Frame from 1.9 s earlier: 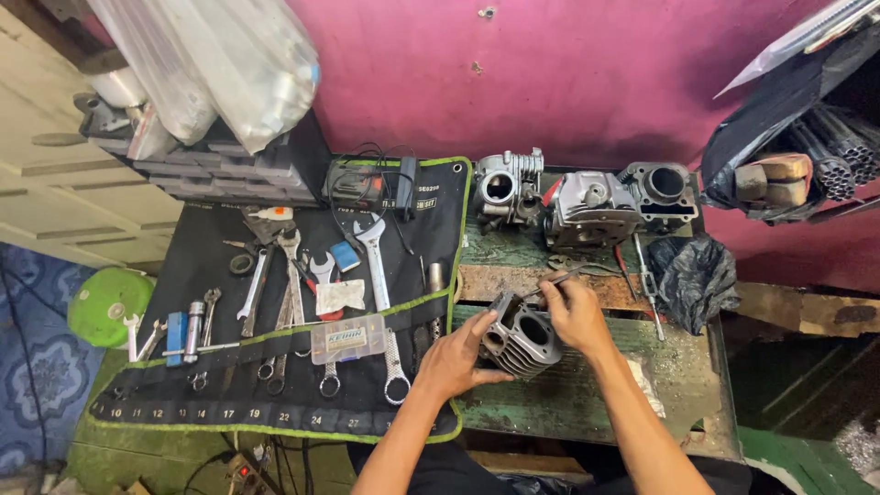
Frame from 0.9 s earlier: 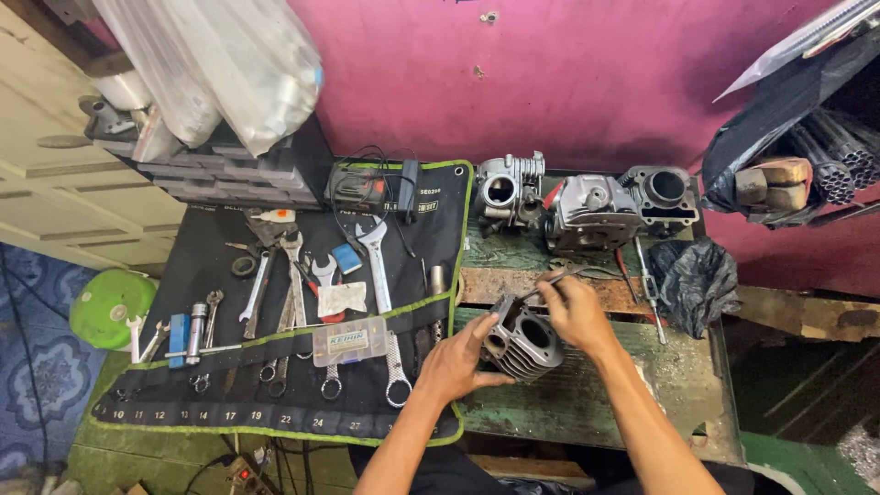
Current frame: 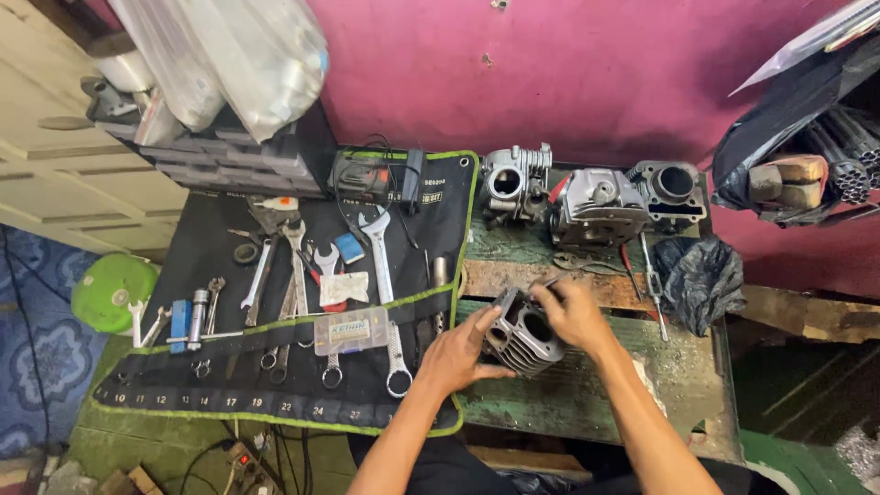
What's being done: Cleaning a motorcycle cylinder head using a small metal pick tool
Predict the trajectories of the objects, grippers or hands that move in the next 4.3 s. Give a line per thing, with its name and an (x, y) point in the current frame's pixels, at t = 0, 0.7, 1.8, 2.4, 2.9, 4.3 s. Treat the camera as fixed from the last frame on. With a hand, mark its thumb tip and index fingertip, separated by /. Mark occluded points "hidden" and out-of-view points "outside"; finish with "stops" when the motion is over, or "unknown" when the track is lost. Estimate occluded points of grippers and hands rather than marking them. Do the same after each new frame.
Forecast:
thin metal pick tool: (542, 287) (537, 282) (550, 273) (553, 270) (536, 287) (547, 284)
right hand: (533, 289)/(536, 296) (531, 295)/(532, 290) (539, 277)/(542, 284) (547, 272)/(548, 274) (522, 294)/(526, 296) (537, 291)/(540, 295)

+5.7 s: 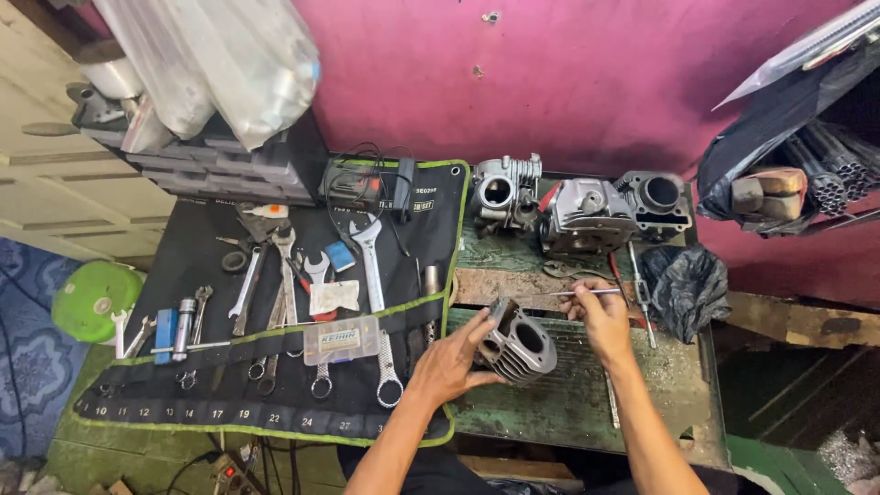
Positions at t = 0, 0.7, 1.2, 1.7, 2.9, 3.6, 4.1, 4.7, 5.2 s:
thin metal pick tool: (586, 292) (586, 312) (571, 312) (562, 298) (550, 293) (548, 295) (540, 297) stops
left hand: (502, 381)/(494, 322) (500, 387)/(506, 340) (504, 388)/(508, 341) (502, 386)/(506, 340) stops
right hand: (579, 289)/(573, 290) (583, 308)/(575, 311) (566, 313)/(562, 312) (560, 300)/(561, 299) (546, 298)/(546, 297) (546, 298)/(543, 297) (537, 301)/(536, 307) (536, 297)/(537, 297) (532, 297)/(540, 309)

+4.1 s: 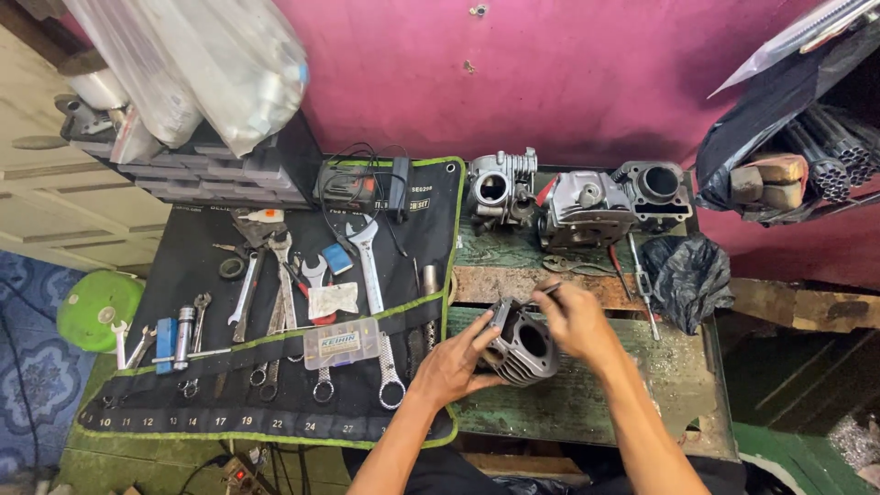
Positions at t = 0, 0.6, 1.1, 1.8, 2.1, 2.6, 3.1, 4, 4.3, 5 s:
finned metal engine cylinder: (518, 344) (517, 345) (519, 349) (525, 352) stops
thin metal pick tool: (540, 294) (539, 289) (536, 292) (543, 300) (542, 312) (551, 322) (560, 323) (584, 325) (594, 337) (639, 391)
left hand: (503, 381)/(499, 329) (499, 382)/(497, 331) (501, 385)/(500, 337) (503, 391)/(507, 346) (501, 389)/(509, 346) (505, 391)/(512, 352) (503, 392)/(513, 354) (502, 392)/(511, 354) (509, 406)/(516, 361) (525, 362)/(504, 331)
right hand: (537, 298)/(537, 305) (536, 294)/(537, 295) (532, 295)/(541, 307) (539, 307)/(538, 311) (532, 318)/(530, 318) (544, 326)/(540, 327) (557, 329)/(554, 341) (580, 331)/(580, 342) (586, 338)/(581, 342) (653, 390)/(644, 391)

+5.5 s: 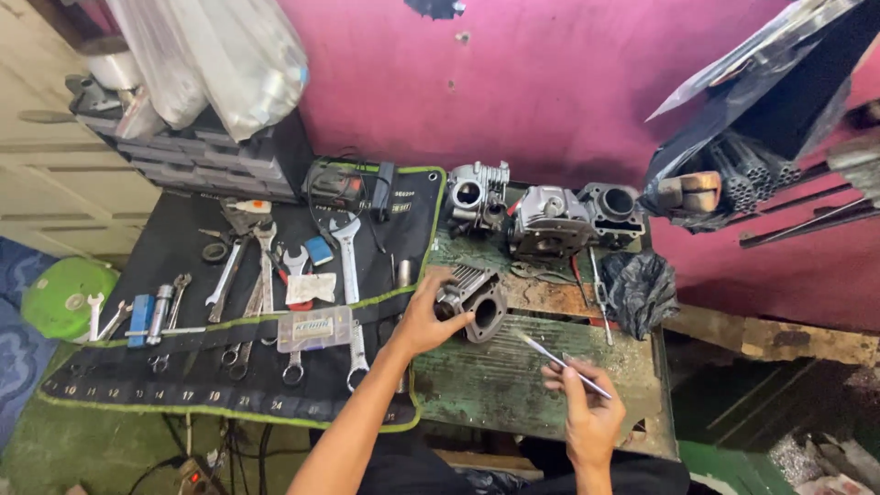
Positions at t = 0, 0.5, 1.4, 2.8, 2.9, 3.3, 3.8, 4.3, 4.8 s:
thin metal pick tool: (567, 367) (529, 323) (526, 306) (518, 298) (519, 297) (519, 290) stops
right hand: (569, 370)/(565, 368) (530, 322)/(525, 322) (515, 301)/(514, 313) (508, 295)/(514, 305) (509, 296)/(515, 307) (515, 287)/(521, 298) stops

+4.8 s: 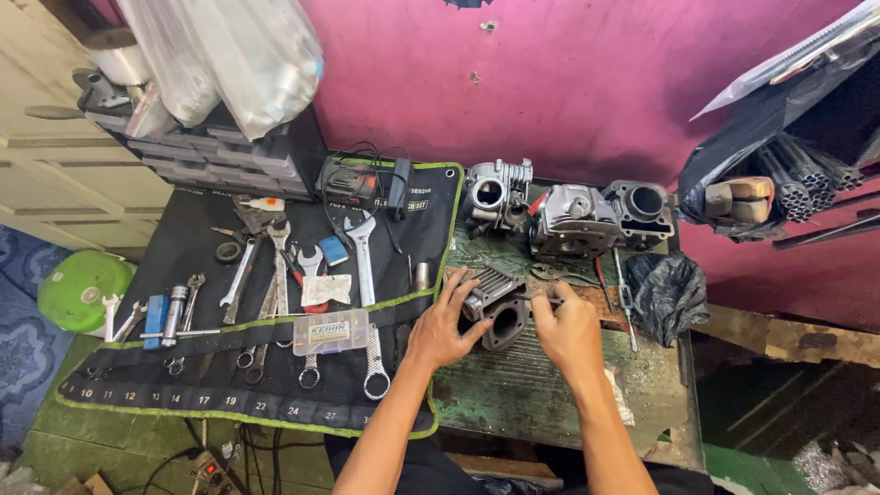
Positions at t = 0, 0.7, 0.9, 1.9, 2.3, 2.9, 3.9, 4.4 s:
thin metal pick tool: (543, 298) (543, 303) (544, 301) (548, 304) (545, 310) (546, 320) (547, 304) (546, 305)
right hand: (537, 297)/(540, 307) (535, 298)/(540, 309) (534, 297)/(537, 306) (549, 303)/(540, 300) (537, 310)/(532, 305) (541, 321)/(539, 319) (541, 297)/(539, 310) (541, 296)/(540, 310)

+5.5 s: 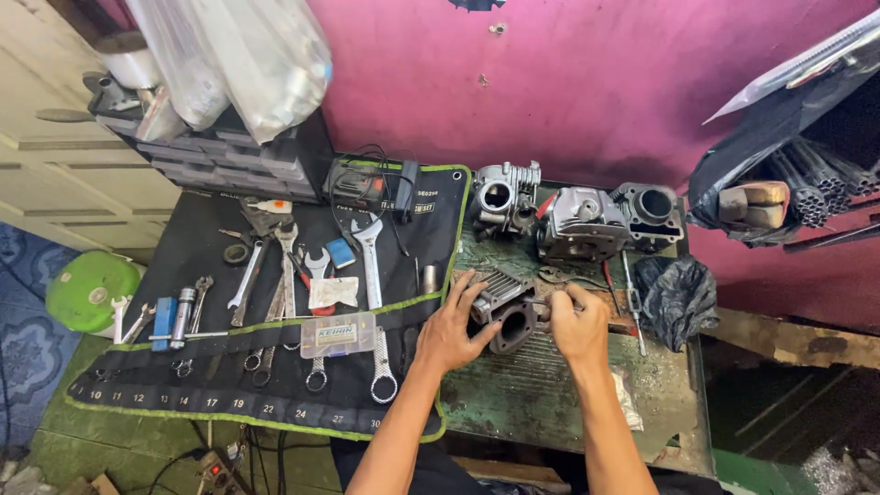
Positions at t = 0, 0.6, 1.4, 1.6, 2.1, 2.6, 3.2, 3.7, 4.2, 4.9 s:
thin metal pick tool: (558, 305) (558, 306) (555, 328) (564, 326) (555, 335) (557, 326) (555, 313) (554, 309) (559, 306) (560, 303)
right hand: (560, 297)/(553, 309) (559, 301)/(550, 313) (546, 329)/(532, 339) (562, 325)/(548, 331) (551, 332)/(537, 336) (554, 325)/(541, 332) (548, 308)/(547, 320) (552, 309)/(554, 319) (557, 303)/(559, 316) (557, 295)/(556, 308)

